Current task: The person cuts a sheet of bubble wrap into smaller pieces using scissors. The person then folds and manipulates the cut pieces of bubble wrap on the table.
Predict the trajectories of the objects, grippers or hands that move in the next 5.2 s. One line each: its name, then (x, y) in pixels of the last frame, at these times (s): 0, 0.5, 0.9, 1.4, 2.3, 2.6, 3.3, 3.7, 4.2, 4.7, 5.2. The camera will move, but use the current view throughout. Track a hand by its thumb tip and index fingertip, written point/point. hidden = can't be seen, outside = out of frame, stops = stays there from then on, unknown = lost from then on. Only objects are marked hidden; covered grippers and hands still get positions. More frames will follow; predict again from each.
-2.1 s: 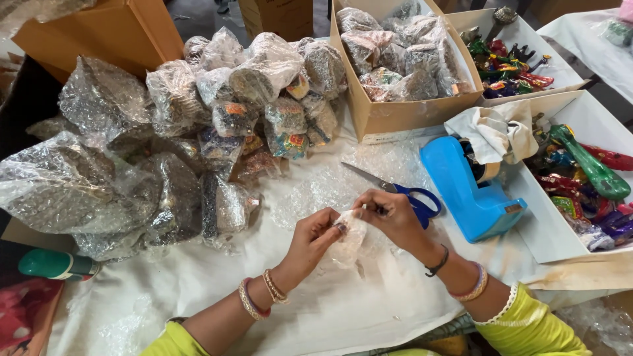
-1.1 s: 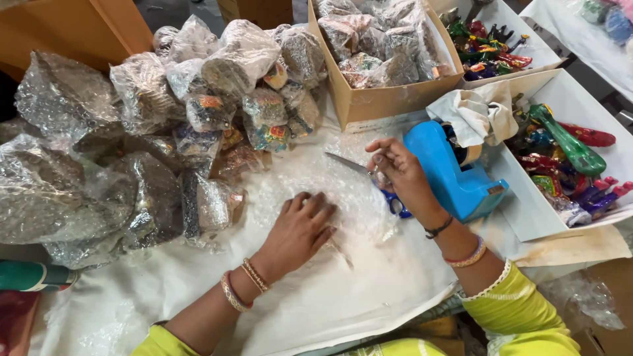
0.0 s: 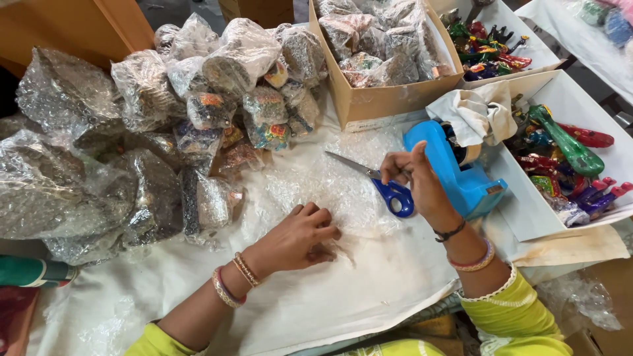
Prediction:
left hand: (331, 256)/(330, 240) (319, 216)/(318, 215) (311, 200)/(311, 197) (327, 219)/(325, 211) (315, 216)/(319, 204) (325, 218)/(327, 212) (328, 226)/(330, 220) (322, 222)/(321, 206) (325, 226)/(324, 198) (323, 222)/(318, 193) (329, 229)/(328, 197)
right hand: (419, 143)/(390, 178) (390, 158)/(391, 142) (359, 192)/(345, 178) (334, 226)/(328, 202) (350, 202)/(341, 188) (341, 203)/(328, 193) (336, 217)/(329, 205) (346, 210)/(331, 199) (428, 199)/(433, 188) (537, 261)/(534, 250) (386, 250)/(382, 226)

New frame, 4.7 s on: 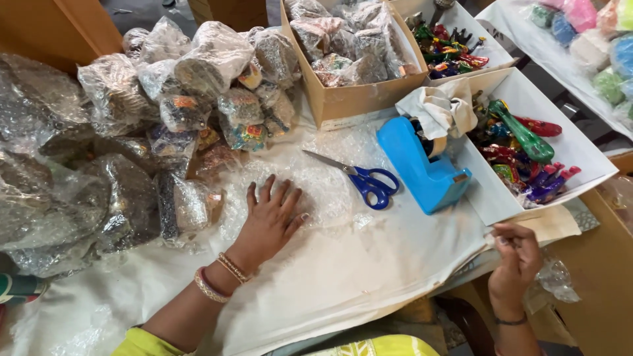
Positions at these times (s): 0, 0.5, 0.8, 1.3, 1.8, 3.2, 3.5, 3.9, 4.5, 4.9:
clear bubble wrap sheet: (312, 203) (312, 203) (312, 203) (307, 212) (297, 179) (306, 210) (313, 213) (316, 215) stops
left hand: (303, 217)/(297, 189) (309, 223)/(307, 192) (307, 226)/(302, 190) (287, 199)/(283, 198) (239, 163)/(236, 154) (277, 198)/(280, 161) (286, 175)/(276, 166) (309, 161)/(304, 155) (311, 166)/(306, 159) (312, 163)/(303, 162)
right hand: (502, 240)/(499, 230) (364, 238)/(359, 215) (388, 220)/(398, 223) (327, 197)/(311, 184) (339, 138)/(330, 129) (328, 147)/(329, 140) (325, 151)/(326, 143) (320, 163)/(322, 149) (318, 164)/(320, 151) (326, 151)/(322, 152)

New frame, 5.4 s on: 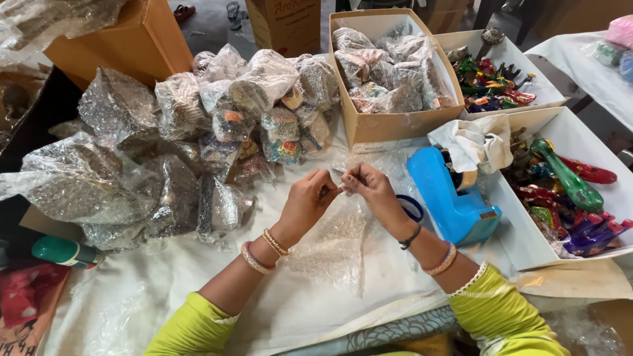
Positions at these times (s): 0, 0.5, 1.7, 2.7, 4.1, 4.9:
blue-handled scissors: (405, 205) (405, 205) (405, 205) (405, 205) (405, 216) (446, 255)
clear bubble wrap sheet: (334, 239) (334, 241) (334, 241) (333, 234) (333, 249) (330, 217)
left hand: (340, 191)/(327, 188) (339, 192)/(327, 190) (331, 184)/(325, 181) (326, 175)/(325, 167) (356, 233)/(352, 209) (359, 255)/(362, 227)
right hand: (347, 177)/(345, 180) (351, 173)/(349, 177) (348, 180)/(351, 177) (386, 157)/(380, 155) (412, 237)/(414, 209) (452, 281)/(433, 258)

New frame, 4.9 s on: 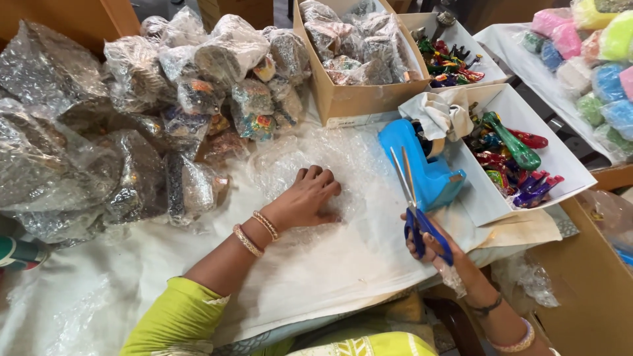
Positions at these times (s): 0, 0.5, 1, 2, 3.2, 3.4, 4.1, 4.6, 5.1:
blue-handled scissors: (415, 214) (414, 264) (409, 262) (408, 255) (416, 237) (420, 230) (426, 220) (430, 219) (431, 221)
clear bubble wrap sheet: (305, 188) (308, 181) (313, 186) (318, 194) (326, 199) (331, 233) (312, 225) (333, 231) (333, 220)
left hand: (335, 223)/(337, 196) (341, 220)/(337, 215) (352, 228)/(347, 225) (358, 237)/(353, 235) (363, 249)/(356, 246) (351, 212)/(347, 207) (293, 185)/(289, 175) (310, 192)/(308, 184) (308, 168)/(321, 152)
right hand: (423, 235)/(403, 219) (425, 276)/(407, 272) (413, 276)/(401, 273) (411, 272)/(405, 268) (416, 254)/(411, 255) (416, 255)/(424, 238) (442, 234)/(434, 221) (497, 204)/(472, 218) (440, 238)/(446, 218)

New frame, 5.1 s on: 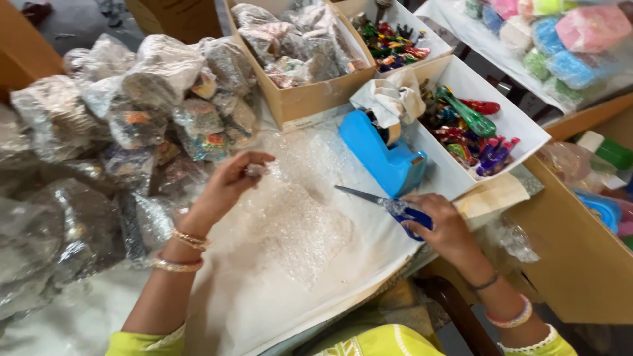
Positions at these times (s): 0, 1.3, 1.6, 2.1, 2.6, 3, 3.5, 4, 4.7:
blue-handled scissors: (394, 207) (414, 204) (414, 204) (369, 197) (393, 209) (396, 219) (407, 241) (387, 242) (383, 232)
clear bubble wrap sheet: (297, 225) (271, 173) (265, 186) (274, 222) (282, 232) (284, 227) (281, 222) stops
left hand: (262, 178)/(272, 159) (252, 168)/(254, 145) (243, 169)/(246, 144) (265, 189)/(267, 171) (301, 209)/(312, 195) (312, 209)/(311, 202) (315, 191)/(311, 184) (312, 188)/(305, 182) (309, 189)/(306, 181)
right hand: (405, 222)/(407, 201) (310, 147)/(312, 142) (313, 155)/(311, 147) (364, 203)/(367, 195) (413, 228)/(408, 216) (419, 246)/(408, 209) (418, 269)/(405, 229) (396, 274)/(384, 238) (391, 260)/(381, 230)

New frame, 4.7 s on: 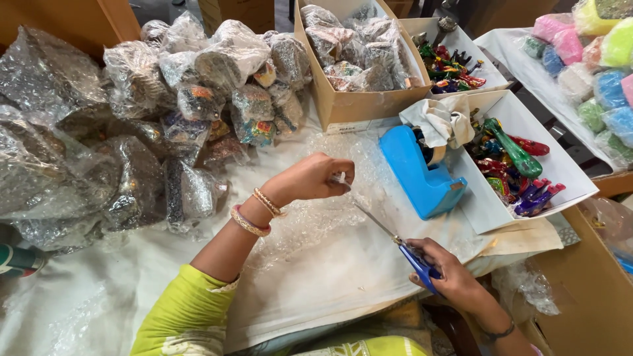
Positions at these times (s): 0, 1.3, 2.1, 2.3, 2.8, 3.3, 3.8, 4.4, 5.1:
blue-handled scissors: (405, 248) (403, 243) (398, 238) (400, 237) (396, 234) (396, 233) (395, 229) stops
left hand: (345, 191)/(344, 183) (344, 178)/(349, 166) (345, 176)/(349, 174) (342, 174)/(347, 170) (343, 178)/(347, 176) (340, 171)/(353, 173) (345, 172)/(353, 157) (347, 171)/(346, 159) (339, 187)/(359, 172)
right hand: (410, 277)/(404, 246) (406, 267)/(400, 239) (403, 263)/(397, 237) (410, 259)/(402, 234) (402, 258)/(395, 233) (404, 255)/(396, 233) (400, 250)/(394, 228) stops

